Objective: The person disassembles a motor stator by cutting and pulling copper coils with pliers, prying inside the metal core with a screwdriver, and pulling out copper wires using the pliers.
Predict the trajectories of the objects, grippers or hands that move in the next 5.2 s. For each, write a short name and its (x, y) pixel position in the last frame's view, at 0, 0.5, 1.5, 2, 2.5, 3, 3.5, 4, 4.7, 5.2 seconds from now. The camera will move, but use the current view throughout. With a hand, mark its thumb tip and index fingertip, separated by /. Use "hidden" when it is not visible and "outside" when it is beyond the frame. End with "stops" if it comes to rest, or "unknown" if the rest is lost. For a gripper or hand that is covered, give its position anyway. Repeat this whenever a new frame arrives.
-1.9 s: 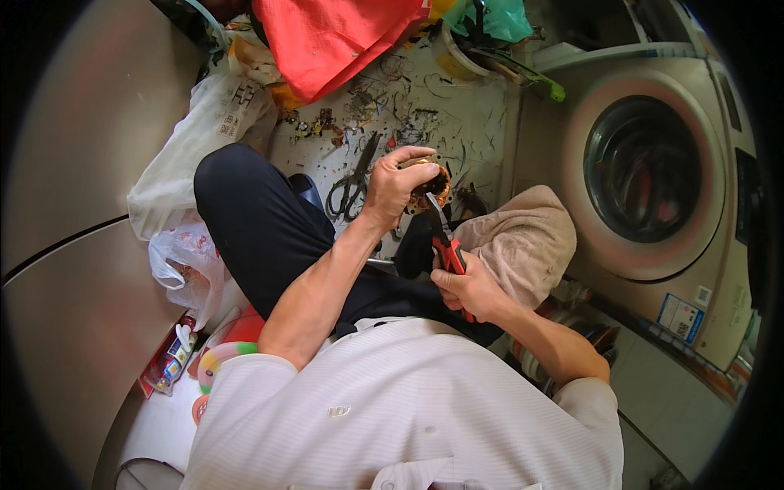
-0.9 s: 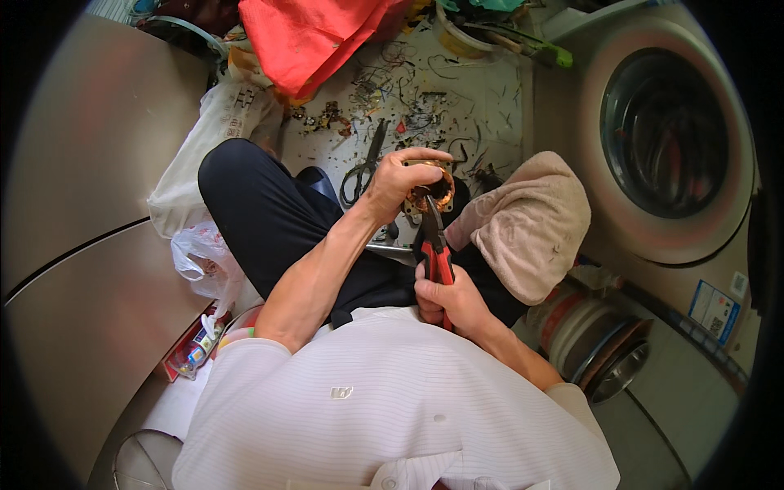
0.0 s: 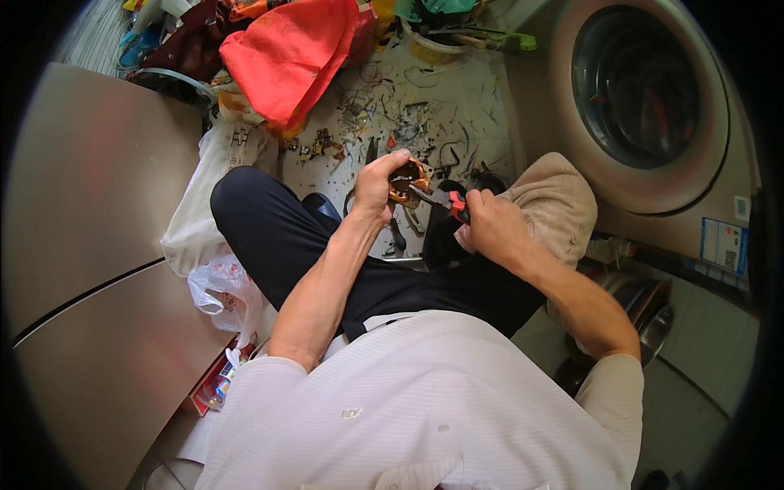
motor stator with copper coils: (408, 181) (407, 172) (406, 183) (411, 188) (410, 192) (402, 175) (392, 162) (388, 158) (414, 194) (434, 205)
red and black pliers: (451, 203) (454, 198) (458, 230) (450, 240) (437, 247) (441, 219) (433, 198) (433, 192) (428, 258) (427, 271)
left hand: (404, 154)/(412, 159) (397, 143)/(407, 148) (401, 156)/(422, 153) (401, 162)/(425, 154) (398, 178)/(424, 164) (397, 158)/(413, 145) (385, 142)/(391, 131) (387, 139)/(388, 132) (402, 180)/(439, 168) (413, 185)/(459, 180)
right hand: (478, 215)/(477, 210) (471, 223)/(474, 202) (459, 261)/(448, 246) (450, 263)/(435, 256) (433, 277)/(431, 274) (438, 235)/(444, 232) (436, 211)/(438, 203) (434, 214)/(434, 205) (415, 312)/(420, 294) (415, 329)/(419, 309)

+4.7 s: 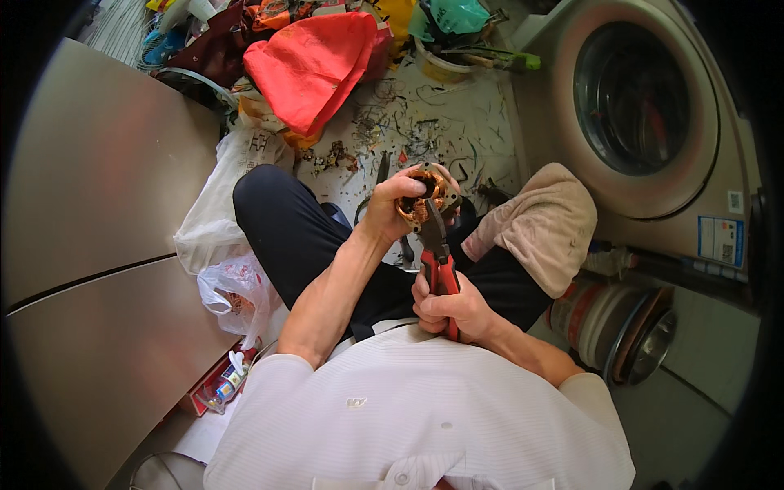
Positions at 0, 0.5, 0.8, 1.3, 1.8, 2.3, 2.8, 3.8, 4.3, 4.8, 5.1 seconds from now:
motor stator with copper coils: (425, 197) (443, 208) (435, 192) (417, 191) (417, 191) (411, 183) (411, 193) (417, 198) (411, 204) (402, 185) (394, 180)
red and black pliers: (437, 257) (437, 269) (454, 244) (447, 246) (456, 233) (439, 221) (450, 242) (465, 241) (450, 236) (440, 220) (433, 217)
left hand: (415, 184)/(448, 175) (425, 189)/(467, 185) (408, 161)/(453, 168) (418, 183)/(416, 165) (420, 181)/(405, 167) (415, 172)/(398, 161) (413, 198)/(412, 163) (395, 159)/(417, 153) (405, 170)/(411, 177) (384, 154)/(391, 159) (372, 153)/(383, 152)
right hand: (424, 308)/(430, 293) (425, 323)/(429, 306) (453, 283)/(454, 283) (454, 251)/(430, 270) (448, 252)/(465, 222) (442, 253)/(450, 229) (446, 288)/(440, 263) (471, 260)/(470, 234) (468, 251)/(464, 225) (453, 235)/(454, 204) (451, 230)/(449, 196)

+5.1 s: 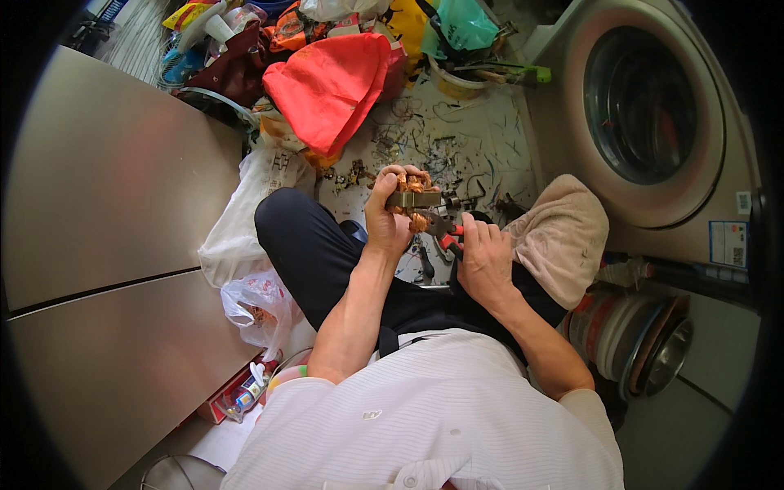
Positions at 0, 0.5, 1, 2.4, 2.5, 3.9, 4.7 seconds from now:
motor stator with copper coils: (413, 200) (405, 193) (369, 165) (416, 191) (417, 192) (413, 201) (426, 208)
red and black pliers: (451, 234) (447, 223) (441, 261) (445, 159) (447, 157) (482, 218) (450, 187)
left hand: (391, 174)/(401, 172) (384, 166)/(393, 168) (337, 150)/(357, 149) (396, 163)/(411, 168) (395, 163)/(411, 167) (386, 165)/(418, 169) (416, 175)/(441, 181)
right hand: (469, 247)/(466, 214) (468, 243)/(467, 226) (460, 279)/(458, 270) (442, 189)/(445, 179) (441, 188)/(444, 181) (477, 241)/(462, 243) (438, 222)/(452, 176)

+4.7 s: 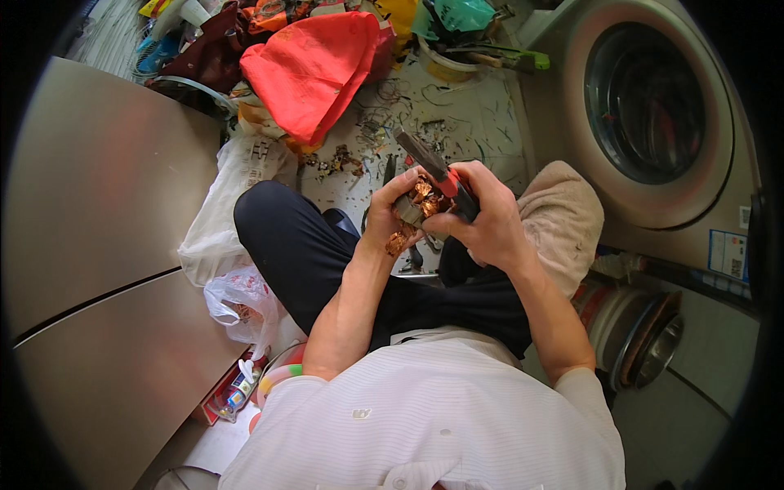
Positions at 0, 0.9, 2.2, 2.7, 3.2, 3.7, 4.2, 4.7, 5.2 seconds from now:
motor stator with copper coils: (419, 203) (431, 212) (379, 180) (392, 183) (403, 183) (408, 188) (422, 185) (402, 187) (385, 183)
red and black pliers: (446, 181) (473, 147) (439, 244) (446, 166) (427, 141) (443, 152) (460, 204) (482, 194) (467, 237)
left hand: (409, 167)/(435, 173) (409, 177)/(440, 186) (356, 166)/(384, 155) (356, 162)/(382, 161) (386, 160)/(396, 167) (386, 163)/(397, 165) (402, 164)/(410, 164) (382, 158)/(393, 163) (362, 148)/(380, 161)
right hand: (433, 219)/(449, 171) (458, 192)/(462, 182) (441, 275)/(433, 272) (427, 208)/(445, 182) (442, 163)/(443, 142) (443, 183)/(448, 177) (451, 220)/(446, 226) (477, 219)/(475, 221) (474, 260)/(464, 255)

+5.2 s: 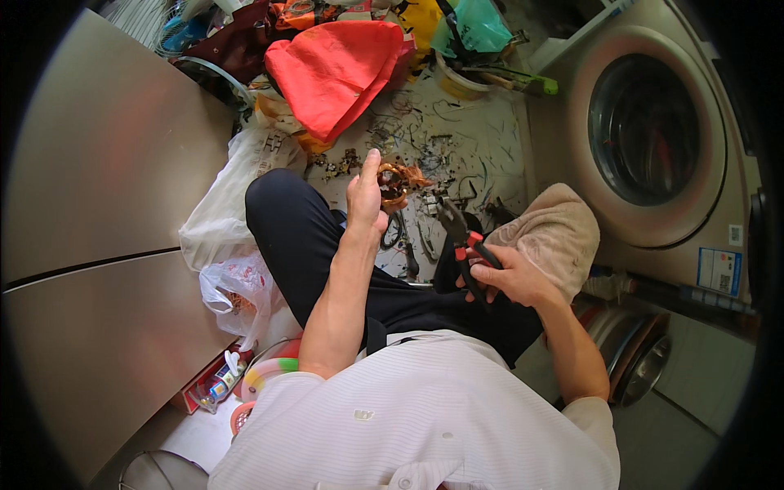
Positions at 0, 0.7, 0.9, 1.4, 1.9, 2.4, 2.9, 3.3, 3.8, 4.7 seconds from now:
motor stator with copper coils: (393, 186) (402, 189) (409, 190) (414, 199) (420, 214) (417, 204) (416, 195) (408, 192) (413, 196) (430, 181)
red and black pliers: (468, 244) (482, 235) (493, 198) (471, 176) (469, 191) (459, 215) (457, 212) (444, 213) (444, 225) (445, 237)
left hand: (375, 150)/(390, 164) (383, 155)/(400, 170) (392, 158)/(413, 172) (401, 166)/(427, 180) (417, 177)/(439, 203) (413, 176)/(418, 192) (413, 167)/(408, 175) (394, 161)/(400, 172) (402, 164)/(410, 169) (415, 155)/(437, 160)
right hand: (474, 266)/(464, 261) (498, 257)/(487, 223) (516, 212)/(507, 178) (503, 186)/(492, 151) (495, 187)/(481, 165) (471, 231)/(474, 217) (462, 233)/(469, 224) (450, 240)/(455, 226) (443, 266)/(448, 253) (446, 289)/(445, 273)

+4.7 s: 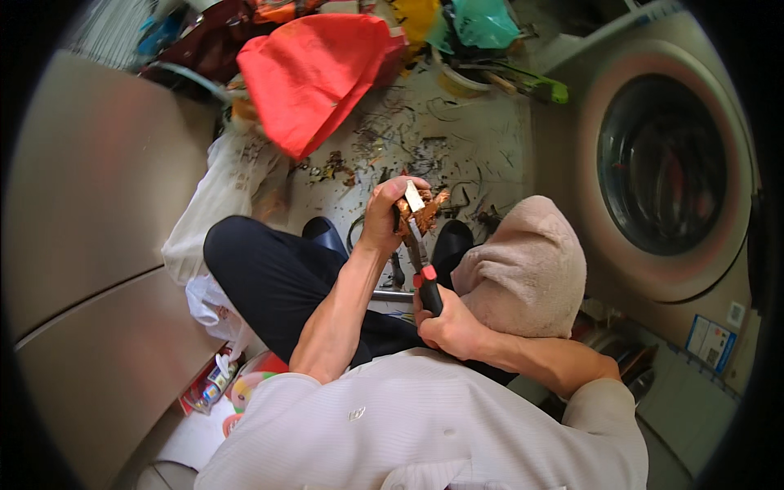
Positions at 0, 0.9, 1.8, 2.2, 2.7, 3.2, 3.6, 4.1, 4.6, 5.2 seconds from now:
motor stator with copper coils: (414, 208) (393, 201) (385, 198) (393, 203) (395, 201) (393, 202) (385, 198) (384, 203) (381, 206) (386, 216)
red and black pliers: (425, 273) (444, 232) (442, 211) (445, 213) (456, 207) (452, 208) (448, 209) (430, 222) (425, 246) (426, 267)
left hand: (397, 181)/(424, 182) (382, 176)/(390, 168) (365, 177)/(390, 180) (372, 177)/(400, 184) (372, 177)/(404, 187) (372, 181)/(391, 186) (371, 183)/(385, 179) (381, 186)/(381, 184) (384, 201)/(384, 189) (383, 218)/(388, 198)
right hand: (422, 329)/(423, 312) (433, 269)/(442, 268) (452, 238)/(457, 226) (457, 241)/(467, 233) (489, 228)/(478, 206) (483, 221)/(478, 205) (472, 227)/(461, 206) (450, 242)/(454, 229) (434, 276)/(437, 263) (436, 300)/(435, 287)

